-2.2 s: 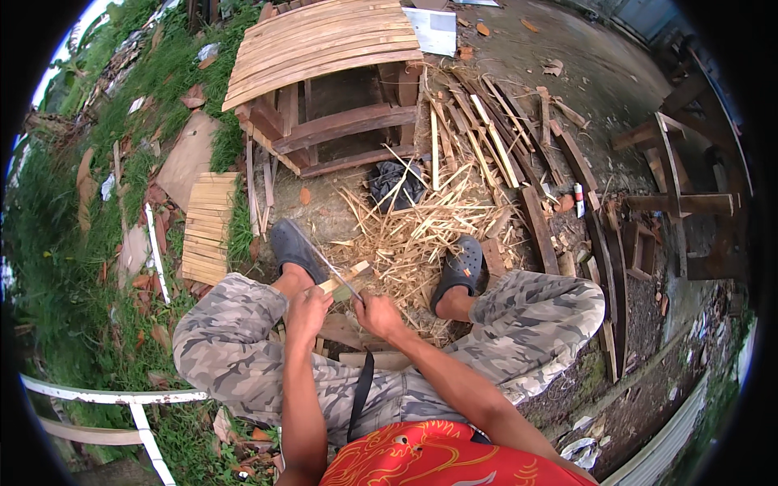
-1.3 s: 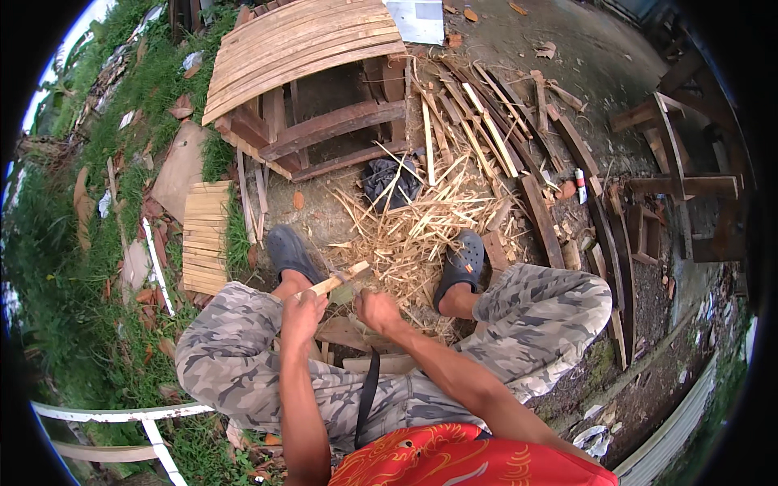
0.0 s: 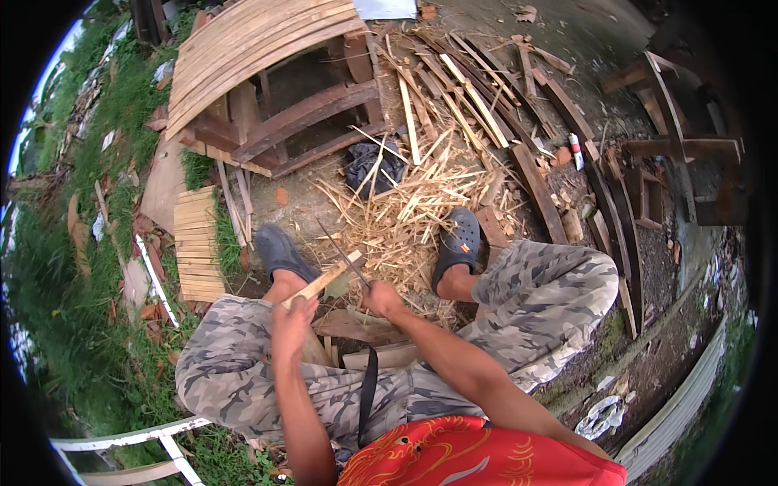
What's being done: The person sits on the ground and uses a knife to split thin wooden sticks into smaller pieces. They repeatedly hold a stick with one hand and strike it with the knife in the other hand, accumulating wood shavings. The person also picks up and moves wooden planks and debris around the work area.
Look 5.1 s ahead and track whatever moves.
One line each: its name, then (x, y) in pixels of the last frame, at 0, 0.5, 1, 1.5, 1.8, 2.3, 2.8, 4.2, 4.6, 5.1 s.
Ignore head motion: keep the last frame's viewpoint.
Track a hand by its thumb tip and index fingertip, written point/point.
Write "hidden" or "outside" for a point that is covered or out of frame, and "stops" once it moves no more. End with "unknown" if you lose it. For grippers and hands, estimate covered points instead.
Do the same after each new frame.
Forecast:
long machete knife: (346, 260) (352, 261) (333, 269) (334, 263) (353, 254) (356, 265) (349, 258) (333, 266) (318, 276) (320, 267)
flat pale bamboo strip: (322, 281) (323, 273) (326, 275) (327, 272) (335, 267) (344, 265) (327, 256) (319, 282) (315, 277) (309, 272)
left hand: (298, 293)/(309, 294) (291, 263)/(307, 274) (296, 283)/(313, 283) (291, 280)/(311, 280) (309, 261)/(318, 269) (323, 245)/(332, 253) (291, 242)/(303, 248) (281, 295)/(304, 287) (274, 286)/(299, 283) (272, 275)/(299, 275)
right hand: (362, 286)/(368, 291) (369, 291)/(378, 296) (356, 287)/(363, 290) (356, 283)/(362, 290) (370, 280)/(377, 285) (366, 289)/(375, 288) (351, 273)/(363, 274) (346, 287)/(356, 291) (342, 289)/(351, 293) (336, 289)/(344, 289)

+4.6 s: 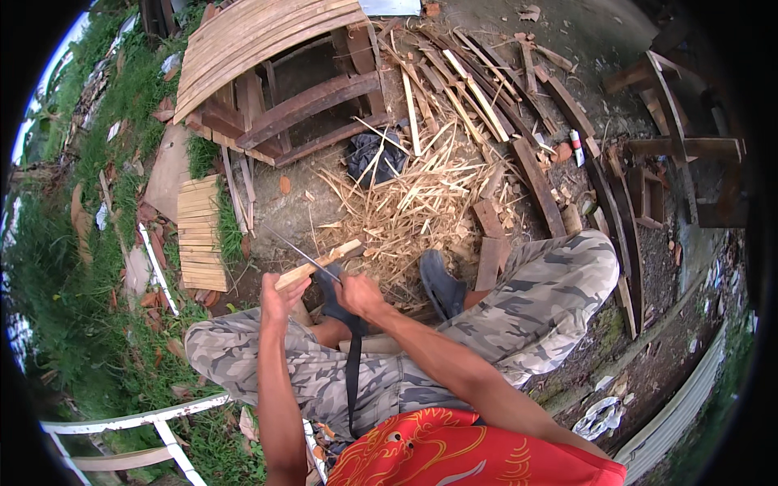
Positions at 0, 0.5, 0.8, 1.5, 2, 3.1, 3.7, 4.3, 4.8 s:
long machete knife: (317, 266) (319, 258) (326, 260) (320, 261) (337, 257) (350, 252) (329, 257) (357, 253) (370, 263)
flat pale bamboo strip: (314, 266) (308, 261) (311, 263) (319, 263) (317, 264) (329, 253) (326, 259) (317, 256) (319, 256)
left hand: (273, 273)/(298, 272) (271, 262)/(298, 264) (273, 266)/(298, 266) (280, 266)/(303, 267) (283, 269)/(302, 271) (293, 247)/(305, 252) (288, 261)/(308, 262) (277, 257)/(301, 261) (277, 258)/(302, 260)
right hand: (340, 280)/(350, 284) (334, 279)/(342, 280) (340, 280)/(351, 285) (348, 279)/(357, 282) (354, 282)/(363, 288) (364, 278)/(366, 278) (350, 276)/(355, 277) (365, 275)/(370, 279) (381, 287)/(386, 290)

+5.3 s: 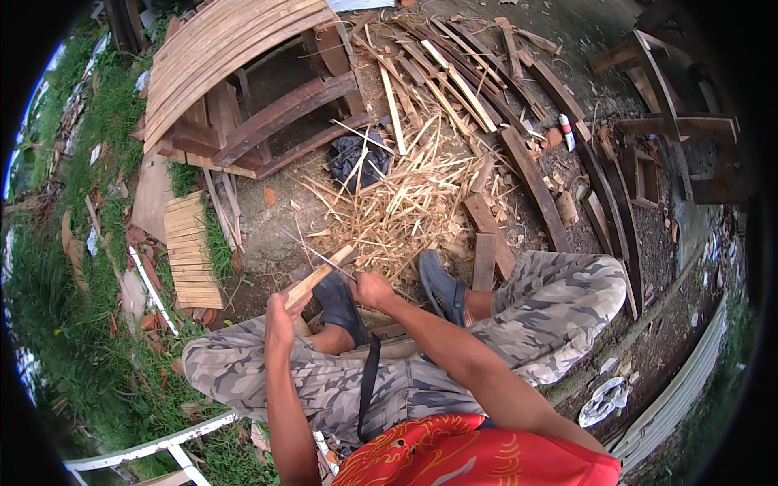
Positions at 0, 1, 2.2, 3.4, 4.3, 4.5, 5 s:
long machete knife: (331, 264) (341, 264) (360, 265) (333, 268) (356, 264) (359, 264) (365, 265)
left hand: (273, 291)/(298, 284) (270, 303)/(293, 292) (267, 276)/(292, 278) (287, 305)/(303, 290) (297, 306)/(312, 293) (286, 296)/(306, 287) (271, 284)/(293, 281)
right hand: (356, 285)/(360, 286) (354, 284)/(360, 288) (386, 291)/(390, 287) (353, 286)/(360, 287) (370, 285)/(379, 289) (375, 286)/(383, 290) (384, 292)/(390, 292)

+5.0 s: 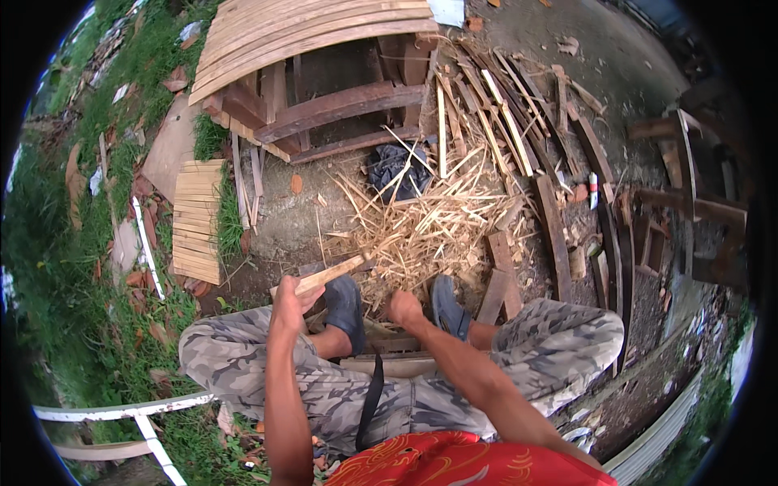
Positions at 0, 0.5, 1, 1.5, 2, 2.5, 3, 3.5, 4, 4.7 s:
long machete knife: (377, 275) (387, 267) (478, 169) (387, 188) (448, 217) (337, 270) (333, 265) (361, 263) (347, 274) (349, 275)
flat pale bamboo strip: (328, 275) (324, 280) (373, 264) (357, 256) (347, 284) (344, 288) (347, 291) (351, 293) (342, 290) (337, 289)
left hand: (290, 277)/(309, 278) (287, 283)/(299, 283) (300, 346)/(304, 323) (368, 278)/(354, 251) (334, 283)/(329, 270) (319, 288)/(334, 295) (320, 300)/(334, 296) (330, 302)/(344, 296) (310, 300)/(327, 296) (311, 289)/(325, 278)
right hand: (390, 305)/(396, 306) (397, 292)/(407, 302) (433, 199)/(438, 208) (365, 264)/(362, 257) (426, 263)/(423, 265) (359, 307)/(368, 309) (360, 306)/(367, 308) (369, 304)/(377, 309) (371, 302)/(377, 306) (364, 301)/(372, 306)

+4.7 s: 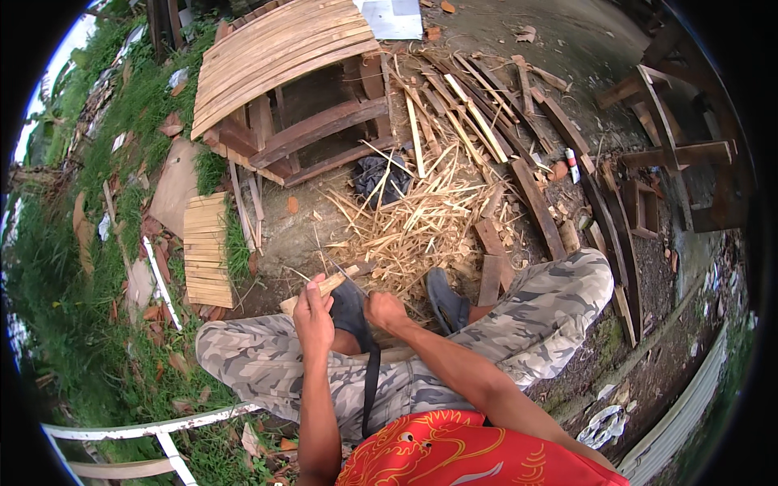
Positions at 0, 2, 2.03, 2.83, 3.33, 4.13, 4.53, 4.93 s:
long machete knife: (349, 278) (363, 285) (363, 290) (379, 281) (386, 305) (372, 285) (330, 295) (319, 301)
flat pale bamboo strip: (332, 282) (312, 295) (311, 295) (320, 283) (325, 278) (318, 296) (324, 297) (326, 295)
left hand: (308, 282)/(322, 275) (268, 304)/(291, 298) (268, 304)/(291, 298) (284, 284)/(297, 272) (289, 274)/(294, 269) (278, 311)/(296, 300) (283, 319)/(300, 306) (283, 321)/(300, 311)
right hand: (365, 300)/(374, 306) (387, 312)/(389, 311) (388, 314)/(390, 312) (398, 310)/(406, 302) (407, 299)/(416, 296) (396, 305)/(404, 300) (376, 312)/(383, 307) (366, 310)/(374, 310)

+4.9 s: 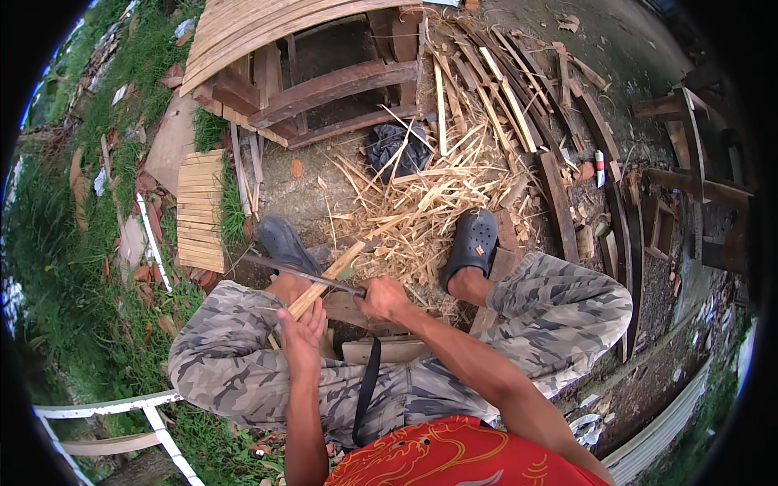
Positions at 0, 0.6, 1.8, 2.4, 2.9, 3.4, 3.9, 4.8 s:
long machete knife: (316, 278) (363, 270) (392, 236) (344, 253) (305, 287) (355, 273) (305, 283) (375, 280)
flat pale bamboo strip: (325, 281) (325, 278) (352, 261) (327, 276) (329, 285) (332, 282) (326, 275) (321, 269)
left hand: (275, 309)/(295, 294) (279, 302)/(298, 287) (344, 244)/(334, 244) (308, 289)/(305, 286) (310, 310)/(305, 304) (313, 309)/(310, 301) (289, 304)/(284, 295) (281, 287)/(277, 280)
right hand: (366, 294)/(374, 293) (384, 293)/(391, 290) (411, 274)/(423, 277) (367, 301)/(378, 302) (349, 324)/(357, 321) (362, 307)/(368, 307) (350, 310)/(359, 307) (396, 294)/(402, 292)

